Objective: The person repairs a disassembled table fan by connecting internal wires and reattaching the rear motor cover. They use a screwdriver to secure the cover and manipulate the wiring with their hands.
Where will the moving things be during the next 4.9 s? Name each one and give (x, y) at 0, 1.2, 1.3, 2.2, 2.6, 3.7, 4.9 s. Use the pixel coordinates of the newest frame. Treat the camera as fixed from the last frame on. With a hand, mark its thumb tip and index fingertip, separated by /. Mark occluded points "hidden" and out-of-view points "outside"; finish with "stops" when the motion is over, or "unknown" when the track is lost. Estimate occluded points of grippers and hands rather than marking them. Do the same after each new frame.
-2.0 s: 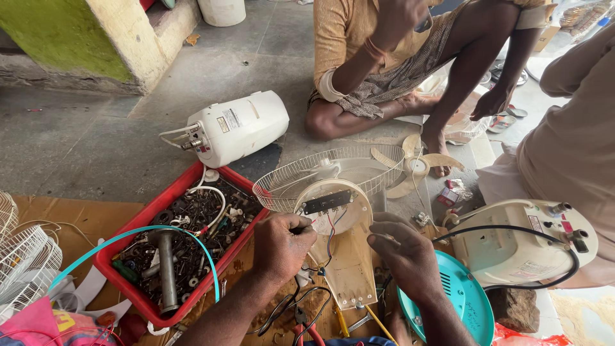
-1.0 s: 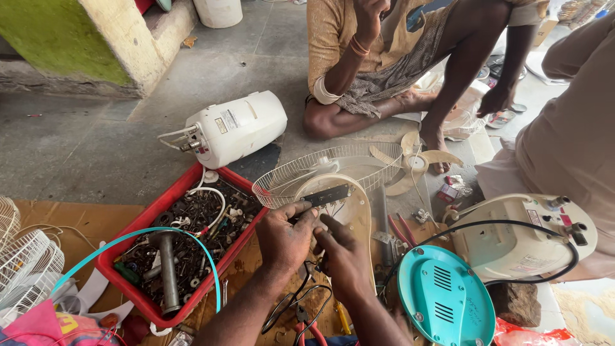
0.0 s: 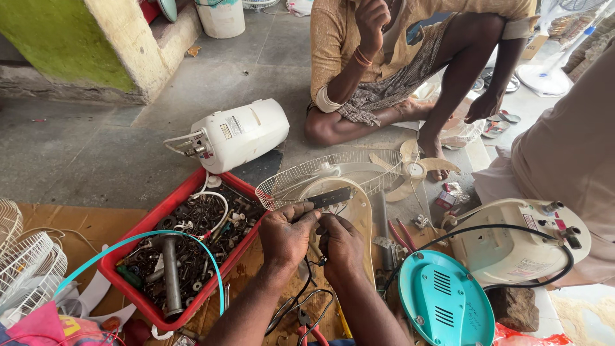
cream table fan with wire guard: (336, 202) (319, 220) (320, 221) (317, 216) (314, 222) (315, 216) (319, 214)
black power cord: (296, 298) (301, 321) (302, 321) (303, 322) (300, 322) (305, 296) (299, 327)
left hand: (317, 213)/(314, 206) (308, 233)/(301, 233) (310, 227)/(303, 233) (298, 215)/(295, 225) (290, 223)/(286, 226) (292, 216)/(298, 223) (297, 209)/(292, 227)
right hand: (326, 218)/(321, 217) (344, 216)/(347, 199) (347, 218)/(347, 203) (340, 213)/(341, 199) stops

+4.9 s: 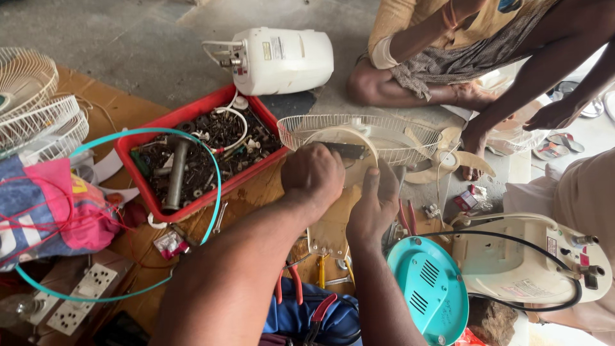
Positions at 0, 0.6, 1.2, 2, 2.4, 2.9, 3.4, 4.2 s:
cream table fan with wire guard: (351, 165) (341, 165) (326, 152) (300, 131) (300, 131) (300, 131) (299, 118) (305, 97)
white cylindrical capacitor: hidden hidden (286, 205) (266, 200) (281, 187) (286, 185) (278, 153) (289, 137)
black power cord: (296, 261) (291, 256) (286, 252) (265, 251) (218, 237) (269, 248) hidden hidden
left hand: (331, 154)/(319, 170) (324, 152)/(313, 168) (286, 224)/(296, 192) (269, 204)/(281, 190) (271, 175)/(279, 169) (258, 174)/(254, 174) (276, 166)/(263, 139) (280, 138)/(277, 115)
right hand: (373, 172)/(379, 159) (364, 173)/(369, 161) (366, 163)/(369, 159) (310, 188)/(315, 176) (282, 208)/(293, 190) (283, 194)/(298, 176) (279, 165)/(281, 148) (364, 248)/(364, 242)

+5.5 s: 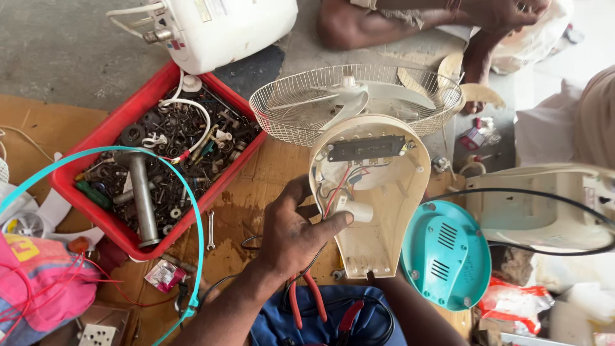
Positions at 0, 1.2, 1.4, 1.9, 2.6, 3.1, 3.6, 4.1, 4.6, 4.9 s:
cream table fan with wire guard: (365, 159) (348, 178) (341, 186) (349, 178) (348, 172) (349, 171) (349, 166) (349, 168) (345, 166) (352, 167)
white cylindrical capacitor: (356, 210) (339, 224) (334, 230) hidden hidden hidden hidden hidden hidden hidden
left hand: (346, 217)/(328, 181) (328, 228)/(312, 204) (324, 231)/(313, 208) (332, 227)/(319, 204) (336, 219)/(321, 200) (340, 221)/(322, 210) (348, 232)/(324, 207) (346, 238)/(330, 213) (352, 244)/(333, 218) (354, 248)/(339, 213)
right hand: (344, 227)/(340, 216) (424, 251)/(415, 230) (415, 264)/(406, 237) (350, 229)/(346, 223) (354, 214)/(353, 203) (353, 211)/(354, 205) (358, 209)/(353, 193) (363, 205)/(360, 195) (369, 205)/(366, 191) (355, 222)/(352, 214)

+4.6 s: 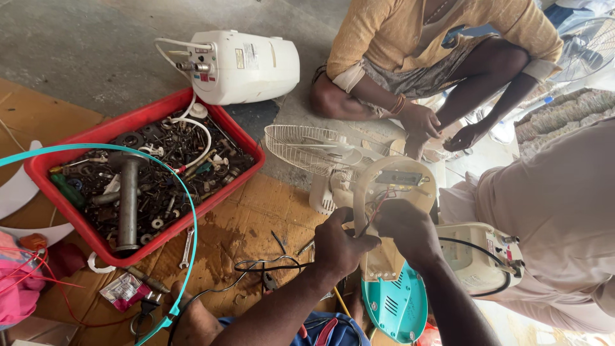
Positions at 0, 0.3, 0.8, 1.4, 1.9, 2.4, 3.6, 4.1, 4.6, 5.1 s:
cream table fan with wire guard: (375, 187) (378, 189) (383, 200) (389, 200) (397, 197) (401, 198) (398, 198) (388, 196) (386, 200) (374, 198)
left hand: (377, 242)/(361, 224) (376, 247)/(363, 222) (381, 256)/(369, 233) (380, 259)/(371, 234) (386, 260)/(376, 234) (390, 258)/(380, 233) (391, 259)/(381, 236) (377, 257)/(369, 231) (373, 259)/(365, 232) (371, 248)/(366, 224)
right hand: (383, 220)/(380, 210) (377, 228)/(377, 222) (380, 238)/(382, 230) (385, 231)/(386, 228) (387, 236)/(389, 229) (393, 240)/(396, 229) (400, 239)/(399, 230) (385, 232)/(387, 230) (380, 231)/(378, 234) (399, 302)/(392, 308)

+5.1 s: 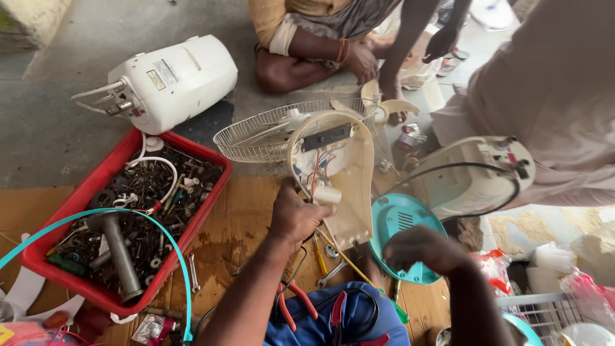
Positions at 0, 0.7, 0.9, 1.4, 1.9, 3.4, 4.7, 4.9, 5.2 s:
cream table fan with wire guard: (319, 159) (341, 151) (338, 151) (335, 151) (335, 153) (318, 154) stops
small yellow-handled screwdriver: (320, 259) (346, 233) (356, 224) (385, 196) (376, 193) (357, 200) stops
white cylindrical capacitor: (327, 195) (363, 190) (362, 189) hidden hidden hidden hidden hidden hidden
left hand: (333, 209)/(323, 187) (357, 192)/(345, 180) (355, 191)/(342, 181) (358, 188)/(342, 175) (355, 188)/(341, 177) (344, 194)/(327, 184) stops
right hand: (380, 250)/(378, 257) (321, 233)/(316, 212) (407, 245)/(401, 234) (393, 208)/(391, 196) (387, 209)/(384, 195) (369, 215)/(365, 205) (367, 214)/(361, 202) (371, 210)/(373, 206) (359, 213)/(354, 200)

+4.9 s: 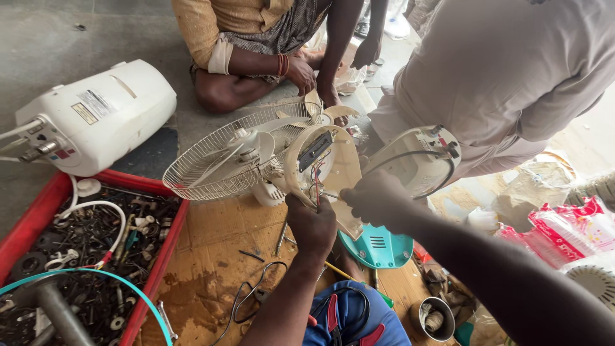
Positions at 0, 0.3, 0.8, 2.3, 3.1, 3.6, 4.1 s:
cream table fan with wire guard: (290, 165) (293, 163) (294, 163) (295, 162) (280, 191) (316, 190) (396, 155)
left hand: (322, 197)/(304, 190) (324, 196)/(307, 188) (324, 195)/(307, 189) (325, 197)/(307, 192) (268, 262)/(253, 242) (304, 287)/(290, 253) (337, 236)/(320, 211)
right hand: (354, 204)/(353, 200) (346, 208)/(339, 197) (350, 198)/(357, 201) (347, 201)/(352, 199) (282, 182)/(275, 195) (312, 175)/(298, 174) (420, 44)/(394, 40)

